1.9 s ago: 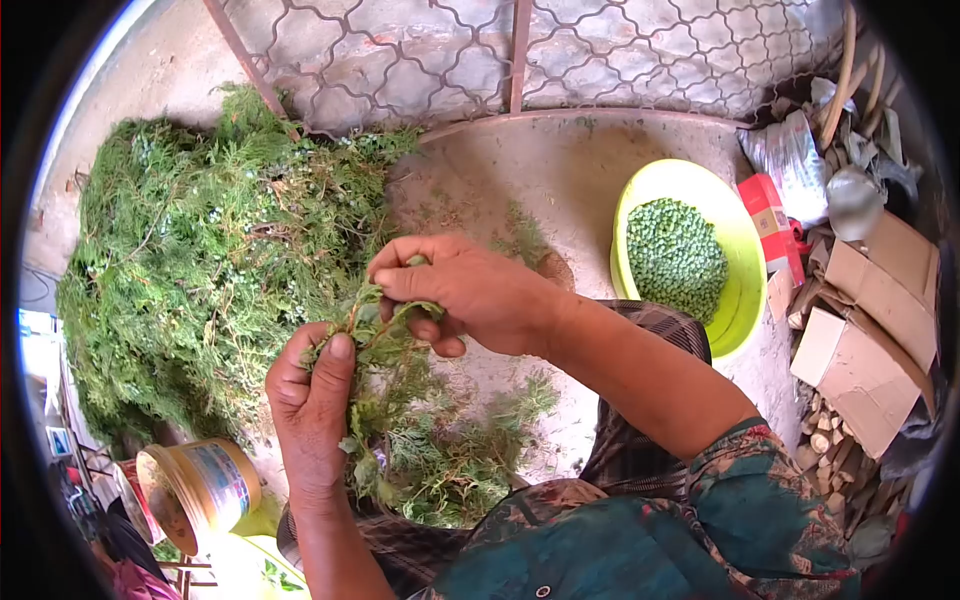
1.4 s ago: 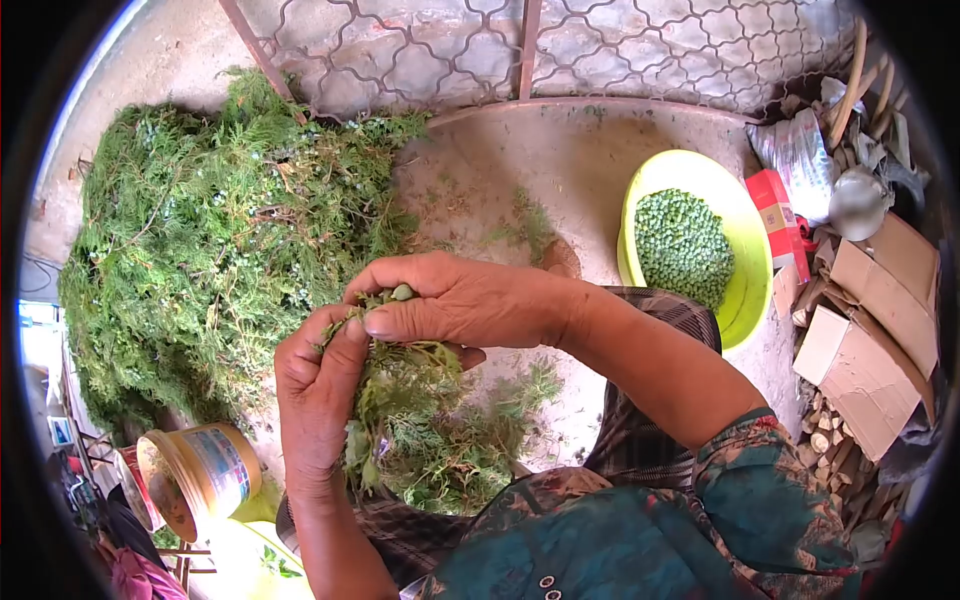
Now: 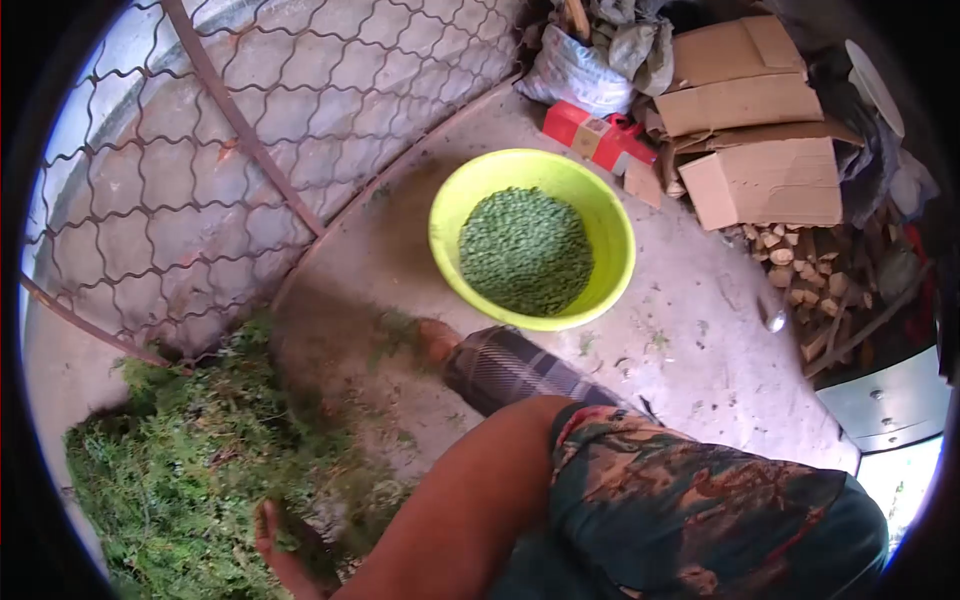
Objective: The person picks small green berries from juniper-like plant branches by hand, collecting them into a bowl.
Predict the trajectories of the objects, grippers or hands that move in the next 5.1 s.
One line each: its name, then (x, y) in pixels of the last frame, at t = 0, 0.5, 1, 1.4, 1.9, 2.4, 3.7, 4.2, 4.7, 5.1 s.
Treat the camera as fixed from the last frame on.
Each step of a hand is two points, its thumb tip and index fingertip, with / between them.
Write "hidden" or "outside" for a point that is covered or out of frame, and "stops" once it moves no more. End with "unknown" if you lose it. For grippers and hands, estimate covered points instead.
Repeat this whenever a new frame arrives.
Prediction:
juniper branch with berries: hidden hidden hidden (311, 520) (309, 516) (298, 520) (294, 520) (285, 521) (290, 519) (273, 515)
handful of green berries: hidden hidden hidden hidden hidden hidden hidden (266, 440) (263, 451) (260, 461)

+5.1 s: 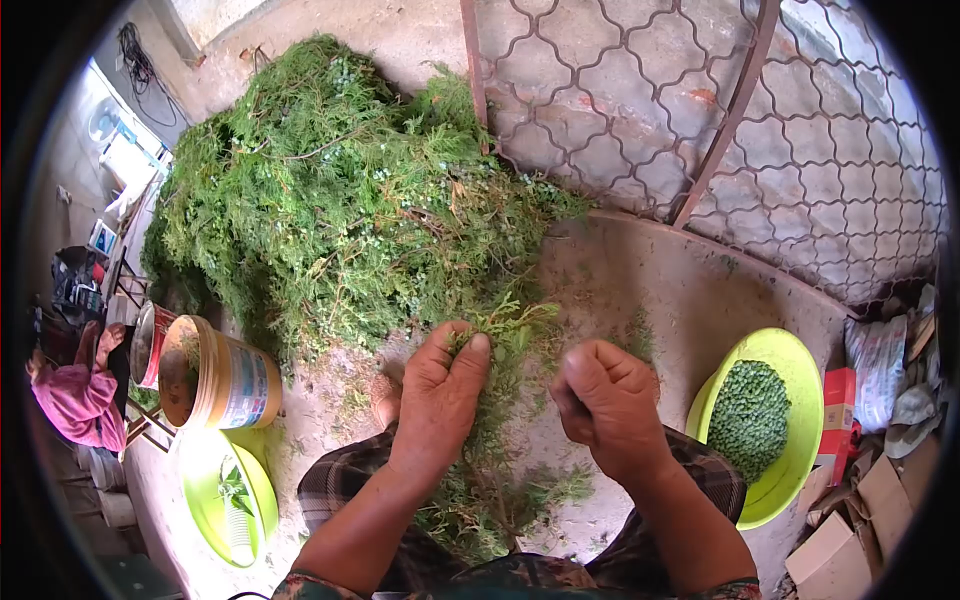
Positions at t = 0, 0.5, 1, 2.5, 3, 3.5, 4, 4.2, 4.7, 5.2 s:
juniper branch with berries: (498, 367) (491, 393) (506, 415) (481, 361) (477, 373) (499, 384) (484, 371) (480, 366) (477, 359) (491, 346)
handful of green berries: (582, 342) (567, 344) (556, 361) (663, 324) hidden hidden hidden hidden hidden hidden
left hand: (485, 339)/(491, 338) (502, 360)/(493, 332) (531, 389)/(532, 362) (465, 346)/(466, 328) (408, 318)/(417, 307) (423, 316)/(432, 320) (402, 317)/(415, 315) (399, 321)/(413, 315) (397, 322)/(413, 312) (444, 341)/(456, 300)
right hand: (582, 348)/(568, 380) (542, 355)/(533, 346) (553, 376)/(538, 351) (665, 287)/(646, 291) (798, 372)/(806, 361) outside outside (463, 464)/(461, 451) (473, 410)/(467, 387) (522, 356)/(526, 334)

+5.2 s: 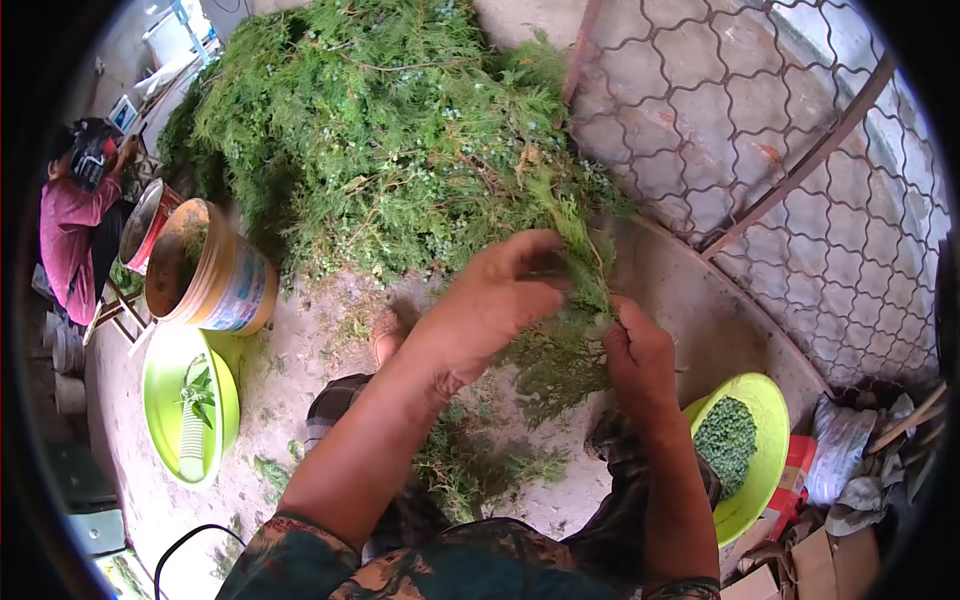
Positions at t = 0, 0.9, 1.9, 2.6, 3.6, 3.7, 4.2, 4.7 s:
juniper branch with berries: (570, 307) (589, 306) (633, 298) (660, 300) (682, 282) (666, 262) (671, 281) (620, 272)
handful of green berries: hidden hidden hidden hidden (708, 344) (784, 439) hidden hidden
left hand: (559, 288)/(571, 253) (563, 287)/(565, 274) (538, 278)/(555, 272) (632, 395)/(622, 408) (688, 368)/(726, 320) (788, 447)/(793, 396) (650, 426)/(632, 379) (604, 321)/(588, 314)
right hand: (599, 325)/(605, 306) (615, 313)/(615, 317) (683, 296)/(668, 293) (705, 283)/(703, 288) (656, 297)/(660, 293) (633, 302)/(632, 300) (701, 271)/(692, 291) (650, 284)/(634, 278)

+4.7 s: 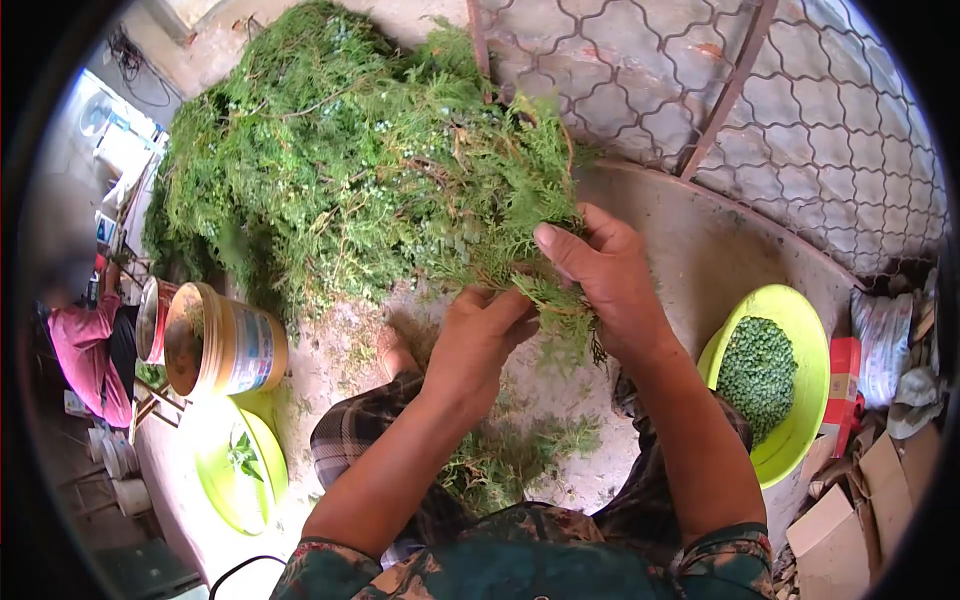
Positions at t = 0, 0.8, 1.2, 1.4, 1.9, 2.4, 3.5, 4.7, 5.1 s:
juniper branch with berries: (525, 225) (522, 242) (502, 257) (520, 254) (524, 261) (501, 271) (548, 282) (577, 208) (569, 220)
handful of green berries: hidden hidden hidden hidden (467, 262) hidden (480, 305) (823, 316) hidden
left hand: (527, 281)/(519, 278) (515, 289)/(504, 266) (496, 285)/(486, 255) (435, 266)/(431, 243) (503, 277)/(480, 239) (382, 217)/(385, 224) (522, 312)/(514, 309) (795, 230)/(768, 223) (509, 253)/(506, 290)
right hand: (549, 227)/(537, 227) (539, 277)/(523, 263) (512, 290)/(500, 276) (526, 280)/(516, 264) (512, 301)/(502, 280) (515, 317)/(507, 305) (550, 317)/(531, 299) (542, 265)/(534, 258) (574, 249)/(565, 253)

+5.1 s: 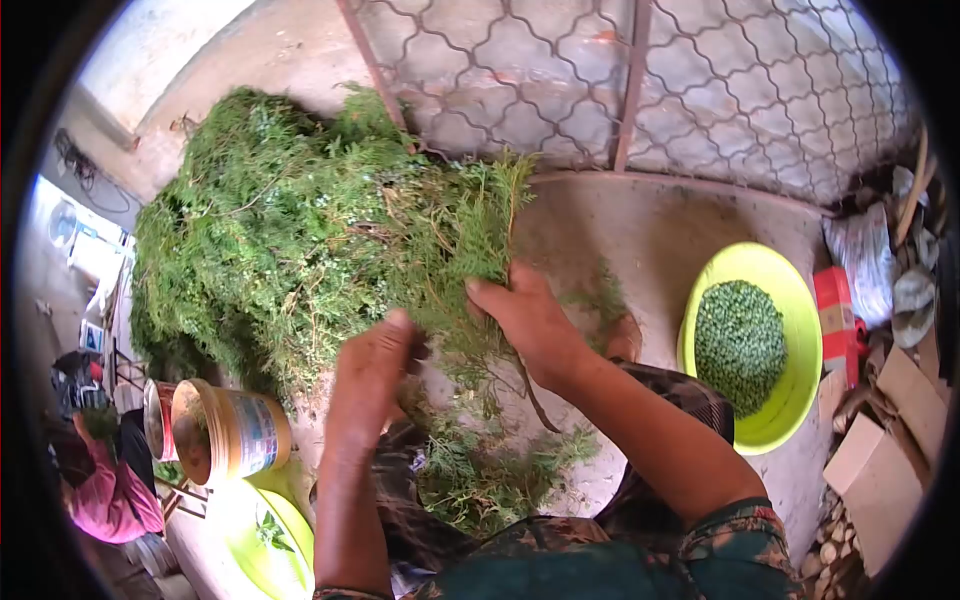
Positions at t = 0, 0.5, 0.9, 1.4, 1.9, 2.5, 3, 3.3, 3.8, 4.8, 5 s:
juniper branch with berries: (465, 262) (361, 304) (347, 307) (416, 229) (362, 289) (390, 294) (429, 324) (408, 311) (420, 328) (423, 371) (433, 403)
left hand: (406, 312)/(426, 339) (365, 312)/(400, 301) (345, 337)/(389, 320) (343, 331)/(338, 318) (393, 307)/(392, 291) (418, 344)/(402, 310) (425, 349)/(426, 332) (415, 340)/(418, 323) (401, 352)/(401, 337) (420, 357)/(429, 340) (412, 362)/(419, 346)
right hand: (474, 287)/(472, 292) (415, 362)/(412, 336) (423, 349)/(413, 367) (462, 285)/(456, 285) (419, 359)/(413, 315) (420, 335)/(411, 306) (447, 310)/(448, 290) (442, 356)/(442, 339) (464, 310)/(462, 297) (429, 350)/(431, 337) (428, 344)/(427, 333)

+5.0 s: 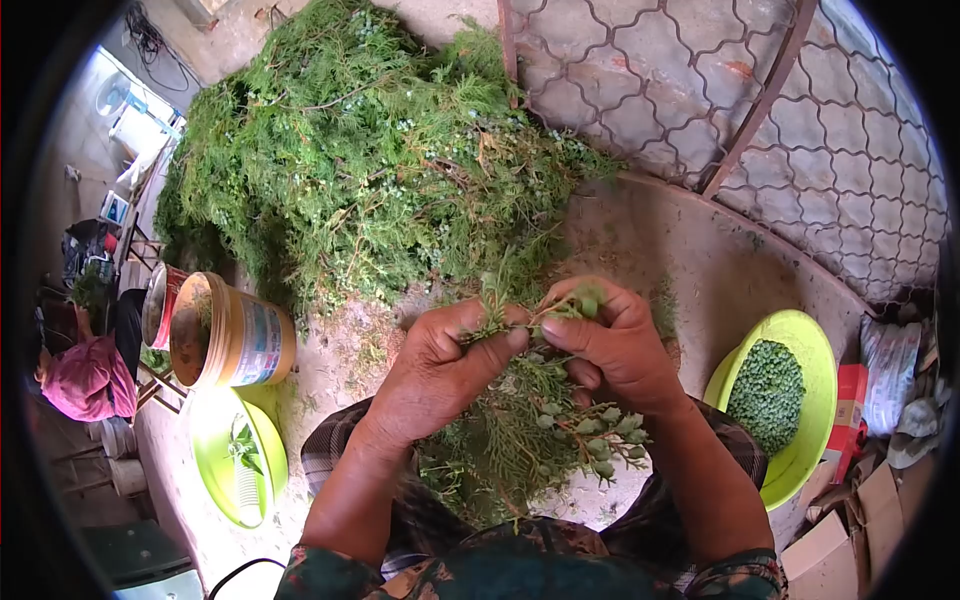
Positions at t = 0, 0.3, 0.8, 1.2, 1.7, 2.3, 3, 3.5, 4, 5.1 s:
juniper branch with berries: (533, 390) (536, 372) (541, 361) (528, 362) (537, 298) (524, 310) (538, 343) (557, 325) (542, 308) (532, 292)
handful of green berries: (582, 303) (642, 255) (593, 321) (698, 263) (574, 323) (619, 321) (575, 334) (664, 309) (570, 333) (598, 330)
left hand: (520, 336)/(532, 320) (507, 339)/(514, 323) (520, 351)/(515, 344) (501, 332)/(502, 330) (525, 342)/(520, 318) (516, 331)/(514, 308) (508, 362)/(529, 315) (535, 336)/(538, 327) (539, 340)/(537, 325) (536, 345)/(527, 337)
right hand: (552, 323)/(550, 309) (651, 250)/(636, 239) (593, 264)/(574, 294) (705, 207)/(685, 241) (551, 318)/(553, 299) (625, 264)/(608, 287) (544, 327)/(554, 314) (656, 265)/(649, 270) (568, 347)/(570, 325) (564, 314)/(565, 290)

